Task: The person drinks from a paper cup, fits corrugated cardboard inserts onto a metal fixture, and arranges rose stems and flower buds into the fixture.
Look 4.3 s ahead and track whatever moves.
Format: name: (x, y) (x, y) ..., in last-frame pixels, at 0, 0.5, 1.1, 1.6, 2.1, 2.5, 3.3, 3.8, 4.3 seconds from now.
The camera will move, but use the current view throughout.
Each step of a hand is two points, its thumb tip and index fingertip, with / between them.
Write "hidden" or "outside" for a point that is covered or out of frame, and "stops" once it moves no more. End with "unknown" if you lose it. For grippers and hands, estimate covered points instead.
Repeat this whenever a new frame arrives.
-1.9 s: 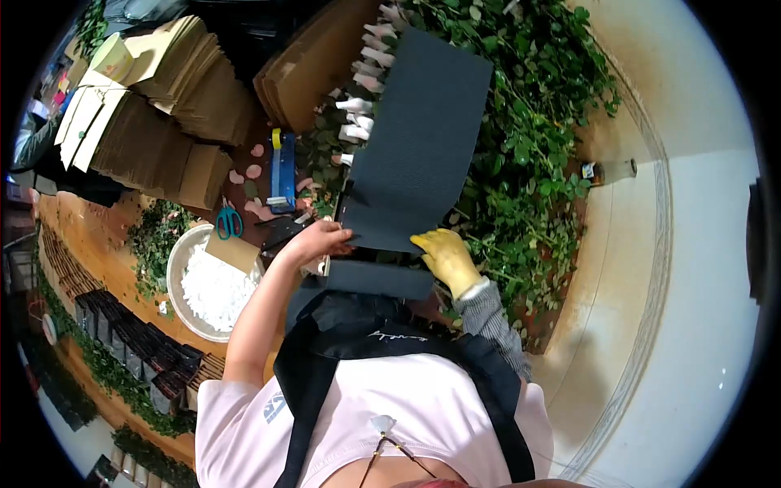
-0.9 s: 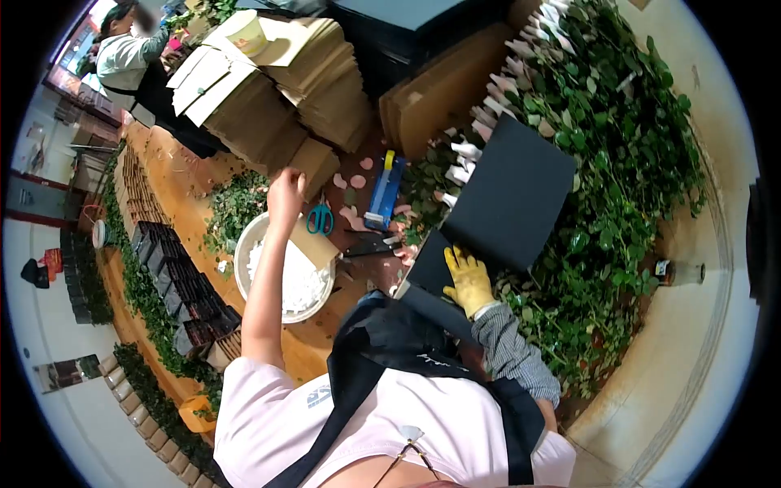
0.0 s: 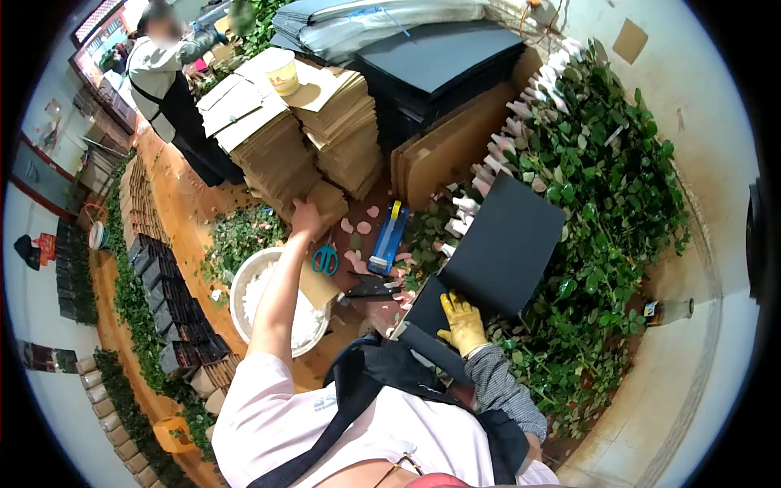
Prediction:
black corrugated sheet: (481, 273) (481, 273) (481, 273) (481, 273) (481, 273) (481, 273) (481, 273) (467, 299) (467, 298)
small brown cardboard piece: (322, 203) (323, 200) (373, 281) (433, 309) (436, 311) (440, 304) (431, 310) stops
left hand: (332, 216)/(312, 199) (318, 211)/(308, 201) (379, 284)/(383, 264) (432, 302)/(425, 302) (443, 325)/(436, 313) (440, 328)/(440, 315) (427, 342)/(434, 315) stops
right hand: (441, 332)/(446, 295) (440, 332)/(445, 295) (446, 329)/(448, 295) (456, 323)/(459, 312) (446, 315)/(445, 298) (456, 363)/(461, 342) (517, 352)/(527, 342) (487, 283)/(481, 274) (588, 232)/(587, 223)

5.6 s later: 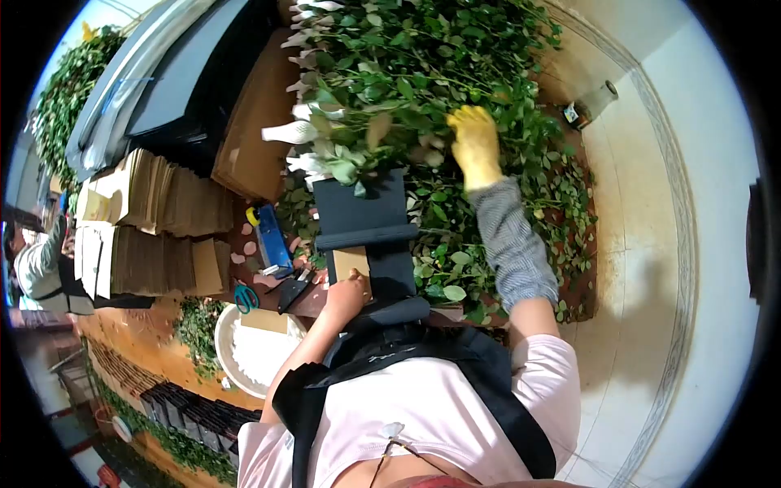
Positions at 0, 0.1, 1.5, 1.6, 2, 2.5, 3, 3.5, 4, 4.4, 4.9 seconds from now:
rose with white net sleeve: (397, 121) (400, 120) (384, 284) (380, 285) (316, 289) stops
large pink rose: (384, 131) (399, 139) (433, 287) (434, 286) (430, 286) (402, 294) (406, 292) (411, 299) (414, 295) (381, 287) (372, 280)
left hand: (364, 292)/(357, 282) (365, 293)/(358, 280) (338, 259)/(350, 262) (342, 262)/(351, 264) (342, 268)/(345, 265) (302, 286)/(306, 288) (351, 317)/(343, 285) (366, 314)/(349, 299) (370, 312)/(363, 299) (367, 295)/(359, 279) (356, 296)/(342, 284)
right hand: (459, 132)/(448, 111) (481, 136)/(464, 115) (473, 293)/(465, 278) (477, 293)/(466, 276) (487, 297)/(470, 275) (476, 291)/(458, 273) (464, 294)/(457, 277) (460, 296)/(448, 281) (465, 299)/(459, 279) (441, 289)/(439, 257) (373, 293)/(367, 278)

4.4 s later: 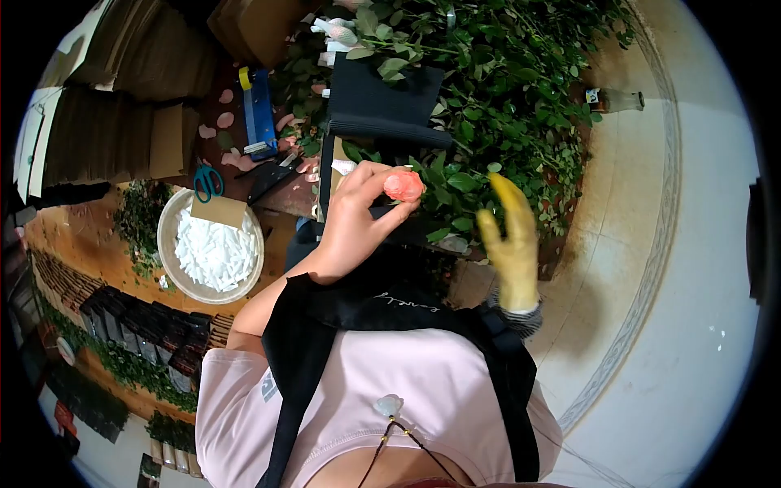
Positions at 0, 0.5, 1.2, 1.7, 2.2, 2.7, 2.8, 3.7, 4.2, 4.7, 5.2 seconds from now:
large pink rose: (431, 198) (423, 197) (406, 210) (415, 199) (414, 202) (414, 203) (410, 202) (480, 180) (419, 183) (425, 191) (425, 191)
left hand: (409, 203)/(405, 180) (403, 202)/(391, 183) (397, 210)/(392, 200) (299, 161)/(291, 158) (385, 201)/(379, 194) (301, 169)/(285, 184) (331, 181)/(317, 183) (357, 172)/(359, 155) (351, 201)/(355, 188) (349, 197)/(350, 184) (351, 197)/(356, 180)
right hand: (481, 216)/(494, 181) (411, 201)/(412, 181) (402, 201)/(403, 182) (403, 197)/(402, 181) (405, 199)/(402, 181) (400, 204)/(401, 186) (399, 205)/(396, 188) (496, 207)/(486, 187) (435, 187)/(432, 193) (425, 205)/(431, 193) (488, 120)/(491, 96)

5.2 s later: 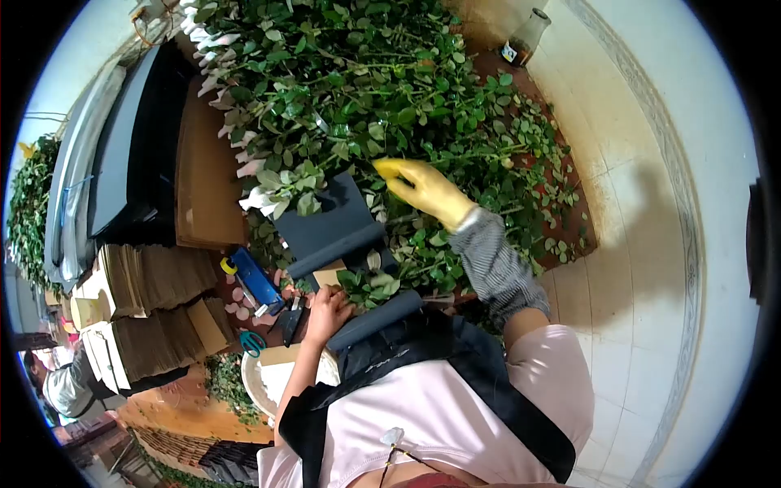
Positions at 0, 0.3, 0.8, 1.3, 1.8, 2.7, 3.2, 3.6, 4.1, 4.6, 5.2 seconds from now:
pink rose with broad leaves: (342, 168) (329, 154) (346, 155) (398, 257) (390, 247) (370, 282) (378, 285) (414, 203) (472, 219) (468, 212) (370, 181)
left hand: (348, 309)/(344, 294) (348, 313)/(343, 294) (349, 312)/(343, 294) (349, 311)/(341, 294) (349, 308)/(338, 290) (316, 325)/(290, 302) (335, 309)/(311, 293) (337, 298)/(332, 286) (344, 304)/(339, 292) stops
right hand: (392, 189)/(380, 168) (361, 128)/(354, 126) (438, 159)/(409, 146) (445, 259)/(430, 240) (447, 236)/(442, 226) (445, 251)/(442, 235) (442, 252)/(441, 236) (483, 204)/(488, 190) (505, 222)/(507, 201) (517, 222)/(522, 202) (399, 180)/(396, 167)

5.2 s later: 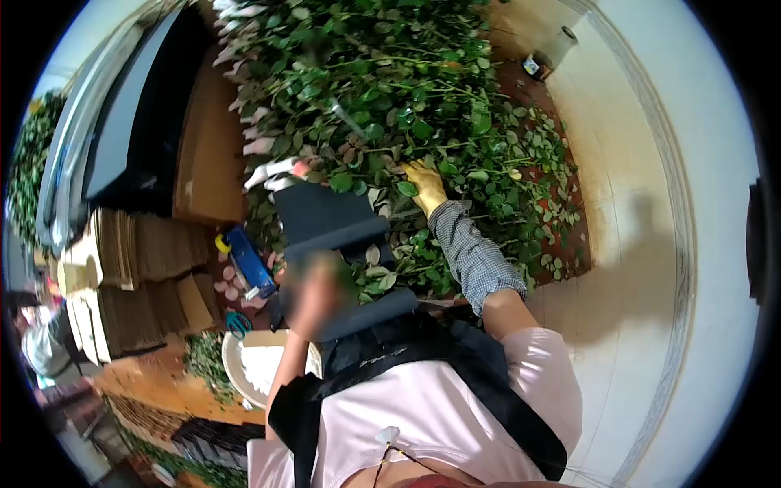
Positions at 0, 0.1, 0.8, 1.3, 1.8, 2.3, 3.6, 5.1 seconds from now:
pink rose with reddish leaves: (344, 155) (344, 155) (371, 126) (391, 232) (363, 280) (393, 199) (388, 173) (390, 186)
left hand: (336, 293)/(333, 281) (338, 294)/(335, 281) (334, 291)/(325, 273) (240, 325)/(219, 318) (323, 311)/(301, 283) (329, 281)/(318, 257) (346, 299)/(340, 278) (347, 302)/(338, 281)
right hand: (407, 177)/(406, 163) (409, 170)/(408, 155) (453, 134)/(436, 112) (477, 214)/(461, 202) (434, 248)/(414, 243) (478, 214)/(459, 188) (428, 169)/(419, 155) (419, 154)/(418, 133)

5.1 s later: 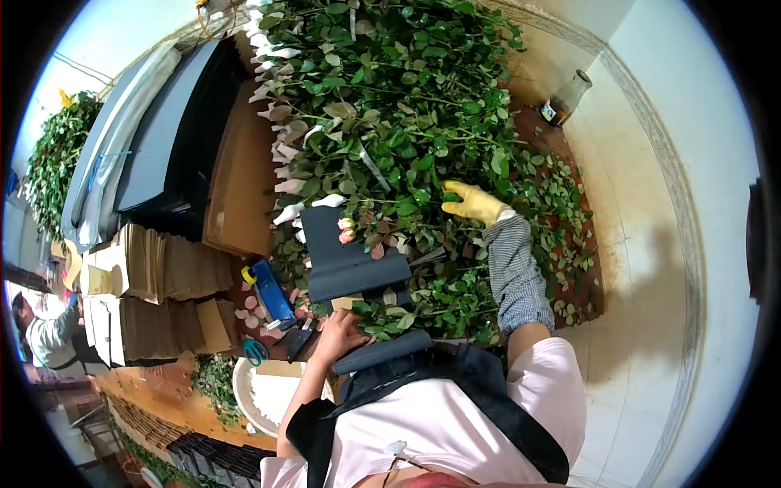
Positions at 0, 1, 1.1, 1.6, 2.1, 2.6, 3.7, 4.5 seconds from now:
rose with white net sleeve: (397, 187) (430, 300) (430, 295) (417, 306) stops
rose with white net sleeve: hidden hidden hidden hidden (351, 49) (380, 87) (421, 296) (421, 296)
right hand: (440, 205)/(440, 183) (472, 297)/(466, 292) (471, 295)/(467, 291) (450, 234)/(445, 213) (380, 66)/(378, 53) (485, 121)/(474, 107) (486, 259)/(482, 249) (423, 162)/(418, 152)

